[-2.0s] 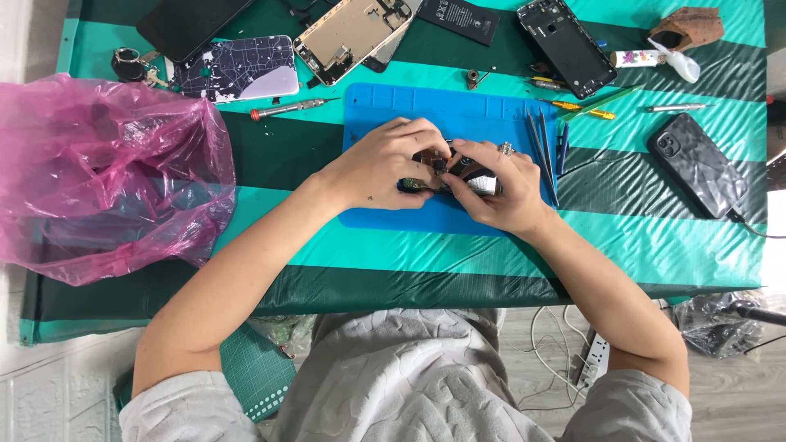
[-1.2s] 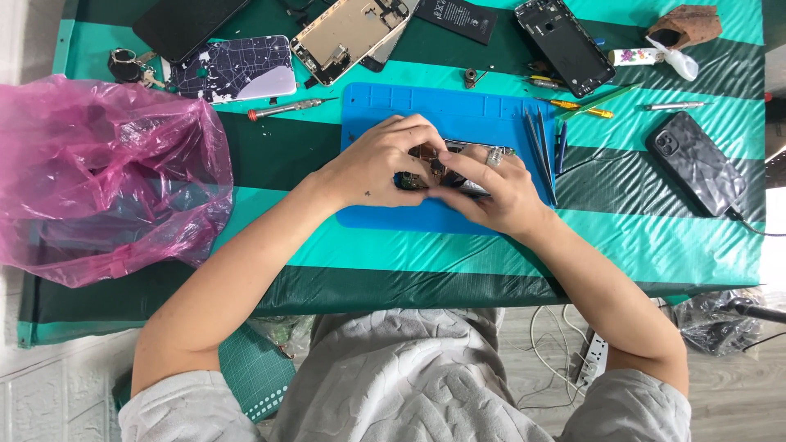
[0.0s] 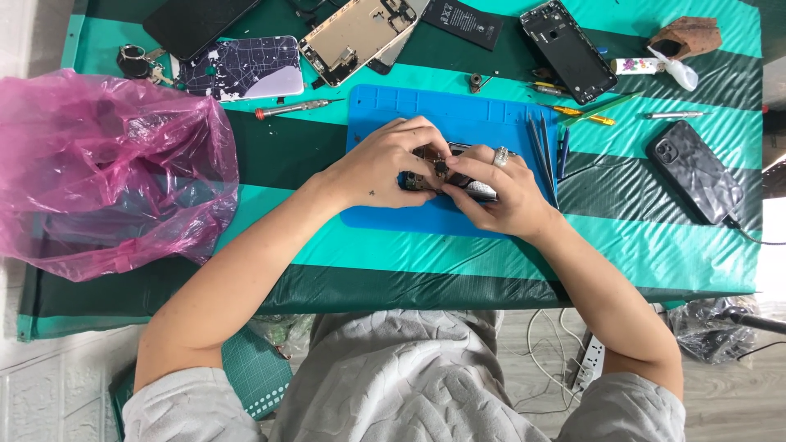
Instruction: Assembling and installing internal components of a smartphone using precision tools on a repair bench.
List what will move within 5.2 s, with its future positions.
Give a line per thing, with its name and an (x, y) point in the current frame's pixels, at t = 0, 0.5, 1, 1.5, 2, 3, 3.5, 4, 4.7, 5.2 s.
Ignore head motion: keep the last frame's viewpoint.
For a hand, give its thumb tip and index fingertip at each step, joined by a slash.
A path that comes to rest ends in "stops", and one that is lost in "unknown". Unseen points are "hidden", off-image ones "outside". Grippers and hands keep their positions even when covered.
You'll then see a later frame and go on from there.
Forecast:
black precision screwdriver: hidden hidden hidden hidden hidden (532, 130) (524, 131) (502, 138) (483, 155) (492, 137)
left hand: (436, 192)/(434, 190) (435, 191)/(432, 189) (437, 192)/(432, 190) (434, 192)/(432, 189) (435, 192)/(432, 188) (416, 104)/(408, 109) (418, 100)/(413, 105) (426, 126)/(431, 119) (441, 194)/(447, 161) (444, 194)/(441, 164)
right hand: (448, 183)/(445, 161) (449, 181)/(456, 158) (450, 184)/(444, 163) (449, 187)/(440, 165) (457, 183)/(455, 152) (519, 137)/(564, 96) (507, 138)/(543, 98) (486, 147)/(519, 101) (467, 165)/(478, 126) (470, 145)/(494, 105)

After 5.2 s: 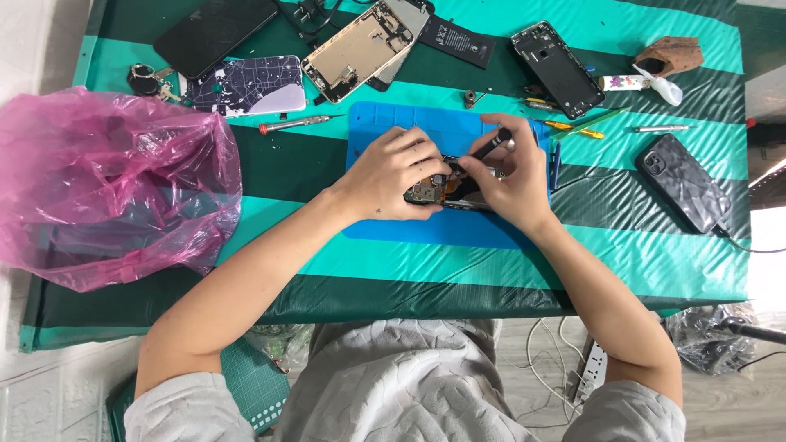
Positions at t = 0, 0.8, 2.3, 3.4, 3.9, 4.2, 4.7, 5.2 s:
black precision screwdriver: (486, 150) (481, 183) (503, 177) (504, 175) (504, 175) (507, 174) (508, 170) (513, 160)
small black phone component: hidden hidden hidden hidden hidden (436, 174) (428, 153) (421, 133)
left hand: (441, 204)/(438, 176) (428, 182)/(437, 173) (429, 196)/(433, 183) (438, 189)/(448, 179) (434, 177)/(459, 168) (428, 165)/(434, 172) (439, 176)/(430, 174) (424, 129)/(423, 132)
right hand: (465, 158)/(488, 120) (454, 187)/(464, 171) (471, 176)/(501, 176) (476, 174)/(500, 169) (476, 173)/(499, 166) (479, 171)/(502, 164) (480, 168)/(504, 161) (489, 155)/(510, 134)

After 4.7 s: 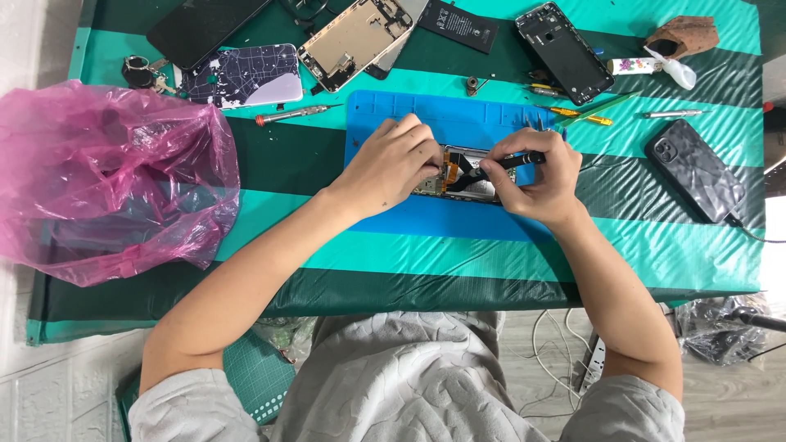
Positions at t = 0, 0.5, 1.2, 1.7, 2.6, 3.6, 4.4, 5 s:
black precision screwdriver: (511, 161) (517, 150) (492, 178) (454, 194) (478, 188) (457, 208) (473, 202) (500, 147)
small black phone component: (429, 144) (422, 123) hidden hidden hidden hidden hidden hidden
left hand: (440, 167)/(431, 165) (424, 118)/(424, 122) (443, 198)/(437, 176) (437, 194)/(427, 177) (438, 197)/(433, 170) (437, 193)/(431, 170) (439, 196)/(437, 166) (438, 199)/(442, 154)
right hand: (483, 159)/(507, 151) (492, 145)/(513, 123) (476, 170)/(469, 167) (459, 180)/(448, 182) (477, 170)/(462, 173) (459, 182)/(460, 188) (464, 193)/(470, 184) (495, 134)/(486, 106)

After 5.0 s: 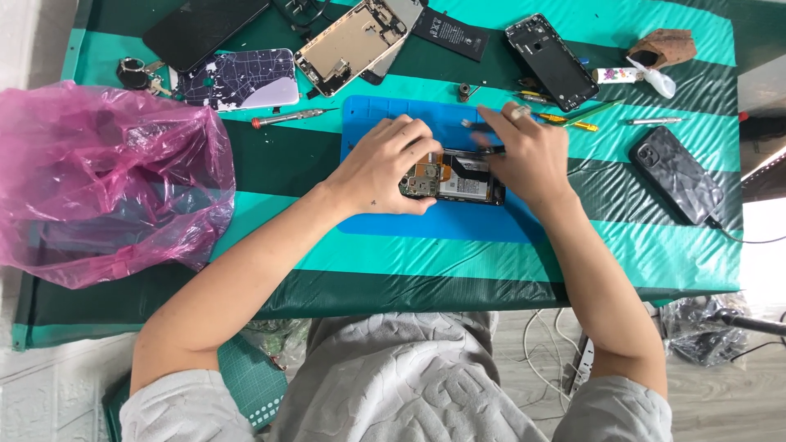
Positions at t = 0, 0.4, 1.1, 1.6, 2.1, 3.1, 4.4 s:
black precision screwdriver: (491, 150) (458, 153) (471, 148) (469, 148) (468, 149) (464, 148) (458, 145)
right hand: (486, 137)/(478, 110) (465, 148)/(450, 139) (453, 152)/(470, 150) (450, 153)/(472, 154) (450, 153)/(474, 158) (447, 162)/(447, 142) (456, 159)/(480, 113)

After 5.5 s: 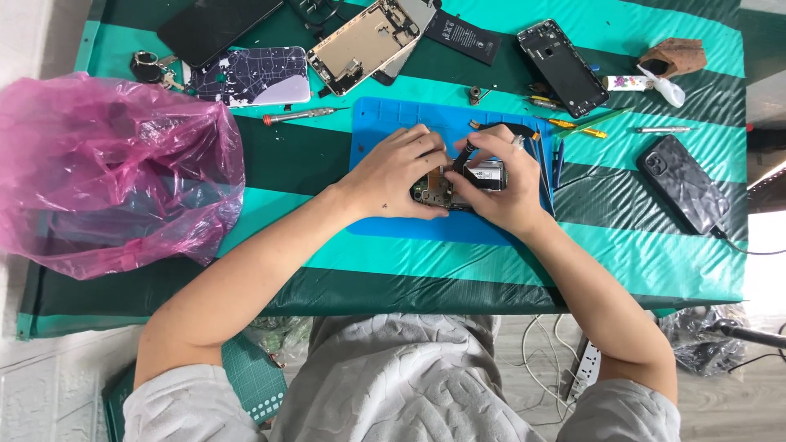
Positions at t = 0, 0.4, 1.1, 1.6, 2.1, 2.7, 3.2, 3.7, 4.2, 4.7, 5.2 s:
black precision screwdriver: (462, 160) (461, 159) (461, 158) (463, 156) (463, 155) (483, 144) (511, 130) (504, 131) (501, 133) (479, 141) (473, 140)
left hand: (448, 211)/(447, 166) (447, 210)/(444, 166) (448, 212)/(445, 167) (447, 212)/(444, 167) (447, 210)/(442, 166) (452, 201)/(441, 170) (429, 134)/(424, 138) (423, 114)/(423, 115) (417, 107)/(419, 110) (451, 197)/(433, 158) (443, 203)/(432, 160)
right hand: (449, 170)/(469, 138) (454, 168)/(468, 140) (461, 171)/(472, 141) (457, 166)/(470, 134) (458, 164)/(470, 134) (480, 158)/(512, 117) (499, 139)/(552, 103) (489, 142)/(531, 107) (486, 144)/(528, 109) (474, 151)/(502, 118) (467, 147)/(495, 115)

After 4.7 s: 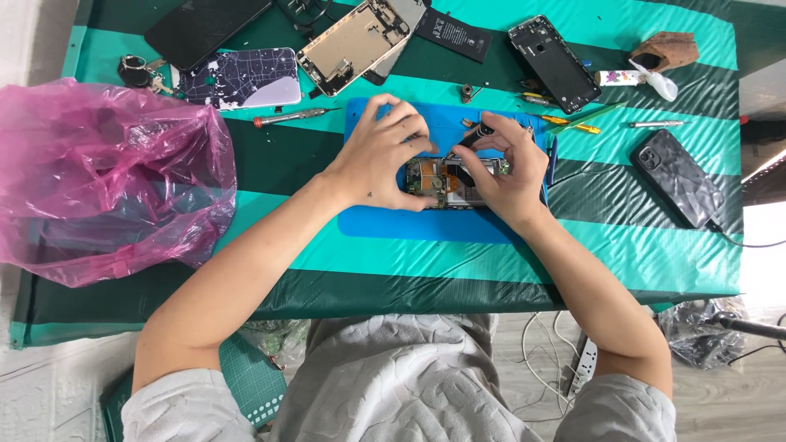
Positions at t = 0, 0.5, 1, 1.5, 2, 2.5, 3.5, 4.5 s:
black precision screwdriver: (470, 139) (464, 138) (464, 138) (462, 139) (457, 137) (453, 141) (451, 140) (453, 132)
right hand: (465, 148)/(493, 115) (458, 145)/(485, 112) (459, 146)/(484, 113) (454, 148)/(478, 117) (449, 145)/(467, 111) (444, 145)/(460, 117) (441, 140)/(445, 116) (446, 141)/(447, 104)

